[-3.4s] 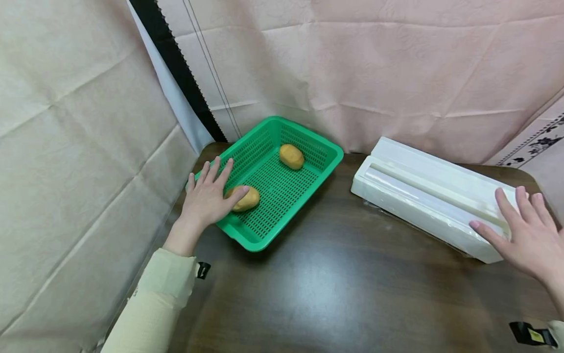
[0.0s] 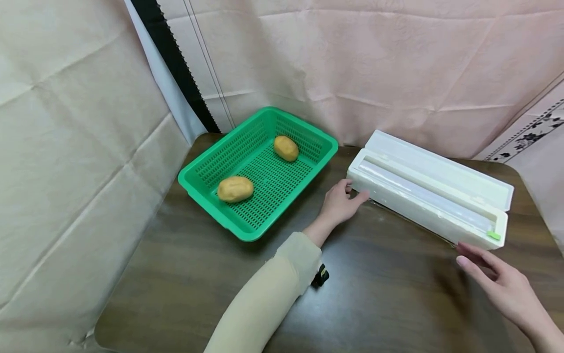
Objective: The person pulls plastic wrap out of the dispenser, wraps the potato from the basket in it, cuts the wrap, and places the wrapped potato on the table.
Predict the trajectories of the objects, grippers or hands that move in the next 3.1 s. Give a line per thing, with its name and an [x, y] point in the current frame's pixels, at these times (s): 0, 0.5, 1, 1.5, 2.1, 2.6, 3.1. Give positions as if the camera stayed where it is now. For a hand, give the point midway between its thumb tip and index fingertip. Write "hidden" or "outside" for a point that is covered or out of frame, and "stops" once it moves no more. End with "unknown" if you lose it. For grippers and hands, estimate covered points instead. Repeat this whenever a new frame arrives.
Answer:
clear plastic wrap sheet: [410, 202] [410, 204] [411, 208] [410, 211] [412, 209] [419, 205] [436, 193]
left hand: [358, 186] [359, 184] [361, 183] [358, 182] [356, 179] [360, 171] [372, 155]
right hand: [457, 252] [465, 255] [470, 252] [462, 251] [462, 246] [482, 236] [502, 213]

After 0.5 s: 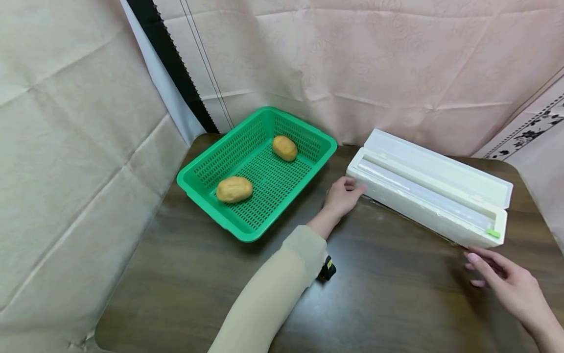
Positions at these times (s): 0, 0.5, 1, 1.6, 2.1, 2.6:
clear plastic wrap sheet: [410, 203] [410, 207] [410, 210] [412, 207] [418, 204] [435, 192]
left hand: [358, 183] [360, 183] [357, 182] [356, 178] [359, 170] [371, 154]
right hand: [464, 253] [470, 250] [462, 249] [462, 245] [482, 235] [502, 211]

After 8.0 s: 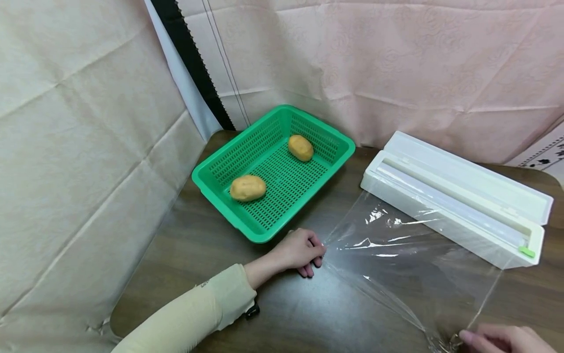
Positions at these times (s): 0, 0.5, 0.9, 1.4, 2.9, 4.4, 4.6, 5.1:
yellow potato: [248, 188] [248, 188] [248, 188] [248, 188] [248, 188] [263, 166] [279, 158] [337, 176]
left hand: [322, 253] [327, 245] [330, 247] [344, 247] [258, 173] [265, 167] [281, 160] [337, 179]
right hand: [468, 343] [438, 304] [438, 308] [434, 307] stops

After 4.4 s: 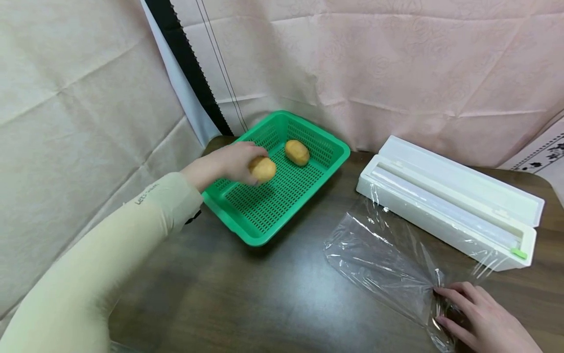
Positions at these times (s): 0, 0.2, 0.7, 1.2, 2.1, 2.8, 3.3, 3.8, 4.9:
yellow potato: [259, 170] [274, 162] [331, 179] [385, 218] [407, 250] [405, 252] [405, 254] [403, 248] [403, 248]
left hand: [262, 171] [277, 164] [332, 182] [382, 220] [407, 250] [405, 253] [407, 253] [406, 251] [346, 260]
right hand: [429, 307] [431, 307] [431, 307] [430, 305] [429, 304] [430, 304] [432, 304] [432, 305] [418, 325]

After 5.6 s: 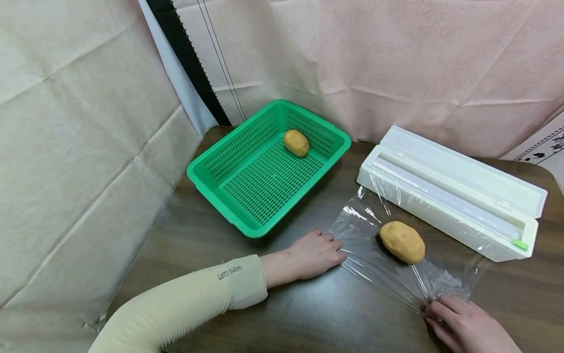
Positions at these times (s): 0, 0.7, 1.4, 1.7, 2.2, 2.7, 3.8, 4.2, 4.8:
clear plastic wrap sheet: [406, 254] [412, 246] [416, 247] [415, 247] [416, 247] [418, 249] [415, 242] [414, 240] [414, 237]
left hand: [336, 258] [351, 227] [370, 201] [368, 201] [367, 201] [397, 227] [400, 237] stops
right hand: [426, 323] [443, 307] [463, 268] [462, 261] [464, 267] [459, 260] [416, 249] stops

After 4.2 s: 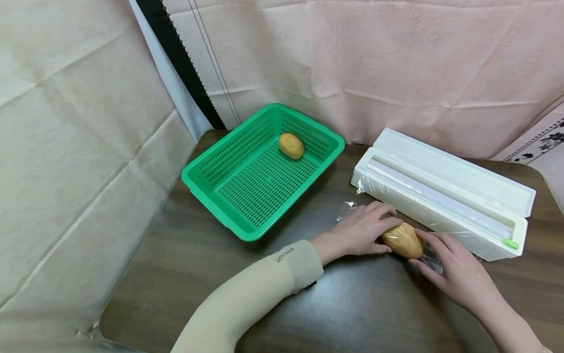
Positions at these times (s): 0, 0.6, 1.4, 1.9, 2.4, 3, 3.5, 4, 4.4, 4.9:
yellow potato: [401, 238] [402, 236] [405, 232] [408, 229] [409, 227] [414, 223] [415, 221] [418, 219] [419, 216] [422, 216]
clear plastic wrap sheet: [408, 240] [407, 237] [410, 233] [412, 230] [412, 228] [416, 225] [419, 223] [421, 221] [422, 218] [425, 218]
left hand: [394, 236] [395, 234] [396, 228] [400, 225] [401, 224] [403, 222] [405, 219] [407, 214] stops
right hand: [408, 246] [410, 244] [412, 237] [417, 237] [419, 233] [426, 229] [422, 230] [424, 224] stops

